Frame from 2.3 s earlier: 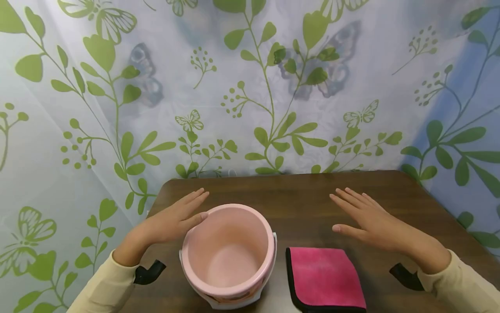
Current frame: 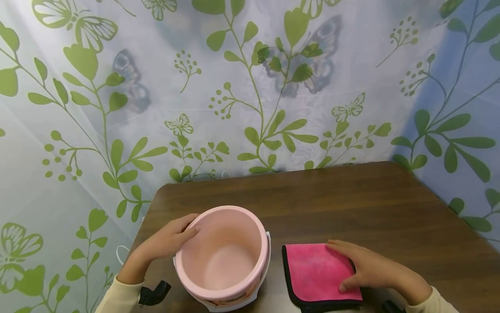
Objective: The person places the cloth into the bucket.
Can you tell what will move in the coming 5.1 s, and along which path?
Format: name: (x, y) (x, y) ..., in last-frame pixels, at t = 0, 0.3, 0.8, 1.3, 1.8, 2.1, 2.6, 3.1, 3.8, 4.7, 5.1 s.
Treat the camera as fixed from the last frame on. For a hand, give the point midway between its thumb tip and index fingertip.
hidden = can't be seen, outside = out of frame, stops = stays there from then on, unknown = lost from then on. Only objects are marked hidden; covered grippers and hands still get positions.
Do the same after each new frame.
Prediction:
pink cloth with black trim: (320, 275) (320, 275) (320, 275) (317, 277) (316, 276) (315, 273) (313, 257) (311, 241) (305, 214) (268, 209) (244, 220)
right hand: (335, 266) (336, 269) (334, 270) (334, 271) (334, 269) (334, 264) (334, 252) (335, 237) (332, 209) (295, 196) (269, 205)

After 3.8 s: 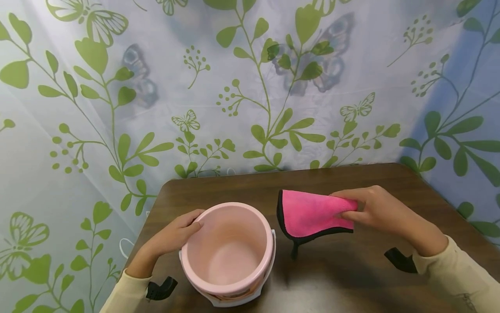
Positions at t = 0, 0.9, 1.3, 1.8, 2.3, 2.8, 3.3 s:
pink cloth with black trim: (312, 214) (276, 207) (252, 218) (240, 228) (236, 240) (230, 251) (228, 256)
right hand: (339, 209) (303, 196) (276, 204) (264, 213) (254, 221) (244, 234) (238, 243)

